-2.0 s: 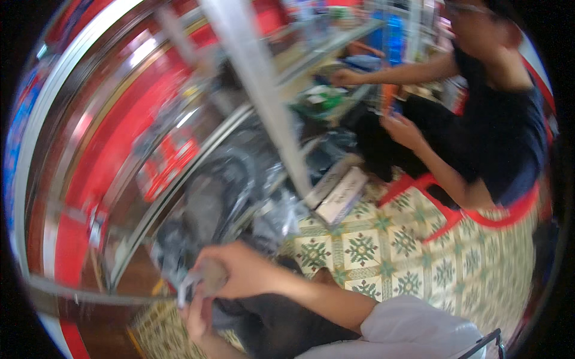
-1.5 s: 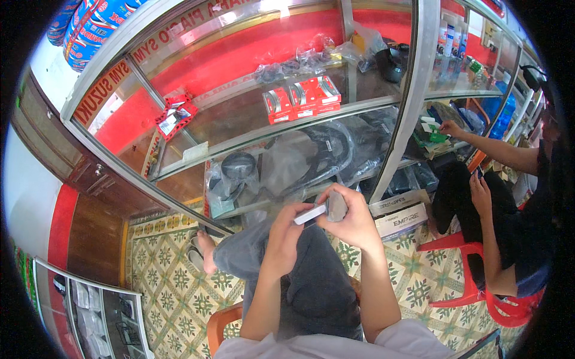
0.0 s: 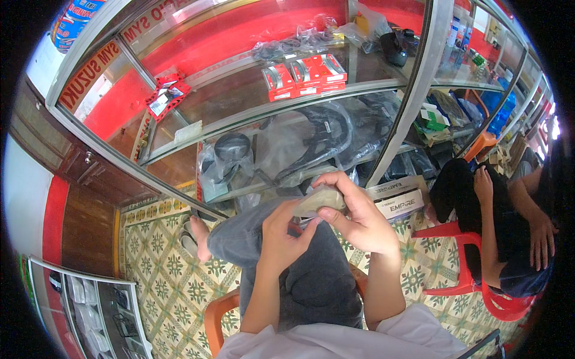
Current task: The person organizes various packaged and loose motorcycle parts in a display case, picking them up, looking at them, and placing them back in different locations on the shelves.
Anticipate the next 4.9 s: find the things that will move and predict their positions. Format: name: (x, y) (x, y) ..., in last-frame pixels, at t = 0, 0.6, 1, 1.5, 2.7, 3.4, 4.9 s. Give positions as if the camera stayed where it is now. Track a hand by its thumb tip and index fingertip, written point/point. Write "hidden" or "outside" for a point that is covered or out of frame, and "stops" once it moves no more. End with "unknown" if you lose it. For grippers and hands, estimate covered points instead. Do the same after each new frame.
brake pads in clear plastic wrap: (321, 201) (322, 208) (319, 208) (382, 168) (387, 184) (388, 176) (386, 183)
left hand: (316, 219)/(309, 200) (315, 222)/(305, 207) (315, 224)/(302, 214) (311, 224)/(295, 214) (314, 226)/(299, 217) stops
right hand: (320, 211)/(318, 183) (332, 214)/(326, 195) (335, 215)/(328, 196) (389, 167)/(374, 137) (401, 161)/(376, 162) (399, 158)/(383, 149) (363, 190)/(372, 185)

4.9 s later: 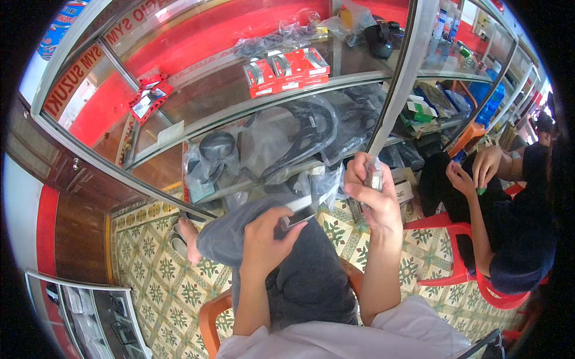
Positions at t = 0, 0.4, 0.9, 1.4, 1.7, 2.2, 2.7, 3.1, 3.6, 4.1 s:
brake pads in clear plastic wrap: (373, 176) (370, 175) (362, 174) (346, 162) (315, 179) (301, 205) (303, 205) (296, 214) hidden hidden
left hand: (303, 225)/(288, 214) (300, 222)/(285, 212) (300, 221)/(286, 210) (301, 222)/(286, 208) (302, 222)/(285, 207) (303, 222)/(282, 210) (304, 223)/(285, 210) (298, 222)/(281, 209) (293, 224)/(286, 209) (283, 220)/(284, 208)
right hand: (349, 184)/(358, 179) (371, 153)/(373, 144) (371, 152)/(368, 153) (364, 148)/(357, 146) (336, 171)/(326, 158) (311, 197)/(305, 188) (301, 208)/(296, 197) (304, 205)/(300, 199) (308, 211)/(304, 195) (306, 219)/(302, 207)

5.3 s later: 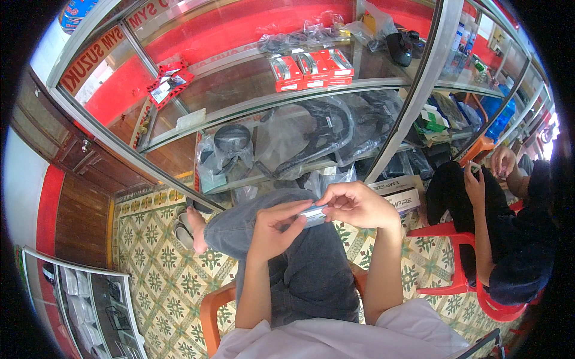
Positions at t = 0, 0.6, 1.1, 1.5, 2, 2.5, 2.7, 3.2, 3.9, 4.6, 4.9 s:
small white and blue box: (313, 215) (309, 215) (313, 226) (307, 232) (301, 223) (311, 217) (313, 209) (242, 107) (260, 83) (255, 90) (255, 90)
stack of red brake shoe boxes: (287, 73) (287, 73) (287, 73) (287, 73) (287, 73) (287, 73) (287, 73) (287, 73) (287, 73) (297, 69) (298, 68)
left hand: (301, 218)/(308, 203) (297, 220)/(305, 202) (295, 228)/(297, 204) (302, 243)/(304, 216) (310, 226)/(305, 203) (309, 222)/(303, 194) (312, 221)/(297, 189) (255, 126)/(233, 96) (263, 97)/(251, 79) (279, 95)/(284, 59) (277, 95)/(281, 58)
right hand: (325, 214)/(321, 208) (320, 213)/(315, 203) (326, 232)/(317, 208) (319, 253)/(296, 216) (306, 237)/(299, 187) (304, 232)/(294, 185) (314, 217)/(291, 181) (316, 183)/(303, 160) (314, 197)/(300, 175) (312, 210)/(300, 185) (313, 214)/(300, 189)

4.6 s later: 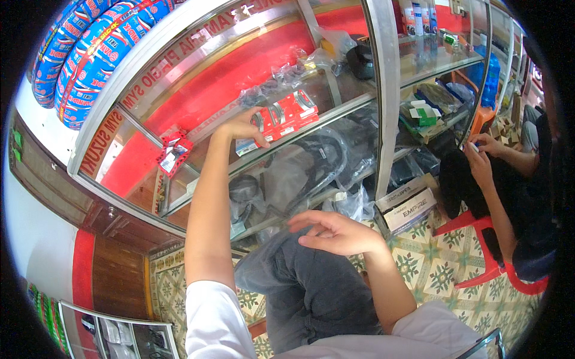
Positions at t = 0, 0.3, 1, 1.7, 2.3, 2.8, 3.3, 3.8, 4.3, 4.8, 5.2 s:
stack of red brake shoe boxes: (265, 125) (262, 127) (264, 135) (264, 135) (264, 135) (264, 135) (203, 162) (207, 156) stops
stack of red brake shoe boxes: (285, 115) (285, 115) (285, 124) (232, 146) (232, 146) (232, 146) (232, 146) (229, 140) (227, 138) (225, 139) (222, 145)
stack of red brake shoe boxes: (305, 106) (305, 106) (305, 106) (287, 116) (253, 129) (257, 129) (248, 129) (248, 129) (253, 127) stops
left hand: (265, 146)/(263, 110) (263, 146)/(260, 110) (296, 127)/(301, 87) (278, 136)/(288, 98) (250, 141)/(254, 112) (254, 142)/(260, 115) (223, 160)/(229, 121) (228, 158)/(230, 126) (229, 158)/(233, 122) (223, 158)/(226, 123) (239, 150)/(238, 112)
right hand: (303, 242)/(291, 223) (304, 246)/(291, 226) (302, 259)/(287, 238) unknown

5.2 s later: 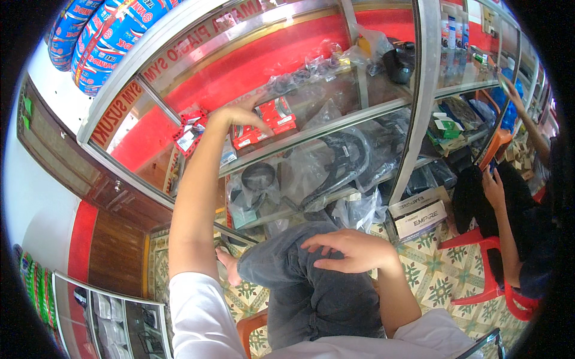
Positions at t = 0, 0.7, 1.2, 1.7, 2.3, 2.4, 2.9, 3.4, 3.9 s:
small white and blue box: (227, 155) (227, 155) (227, 155) (227, 155) (227, 155) (230, 152) (210, 140) (264, 105) (262, 112)
left hand: (265, 136)/(268, 98) (275, 135)/(286, 97) (271, 136)/(275, 97) (278, 133)/(275, 99) (233, 154)/(238, 119) (228, 162)/(229, 129) (220, 143)/(211, 141) (280, 104)/(248, 106) (296, 192)/(296, 180)
right hand: (319, 266)/(307, 246) (320, 265)/(310, 245) (320, 265)/(310, 245) (323, 263)/(312, 243) (321, 264)/(311, 244) (322, 262)/(310, 242) (318, 266)/(308, 247) (319, 268)/(309, 248) (306, 232)/(304, 211)

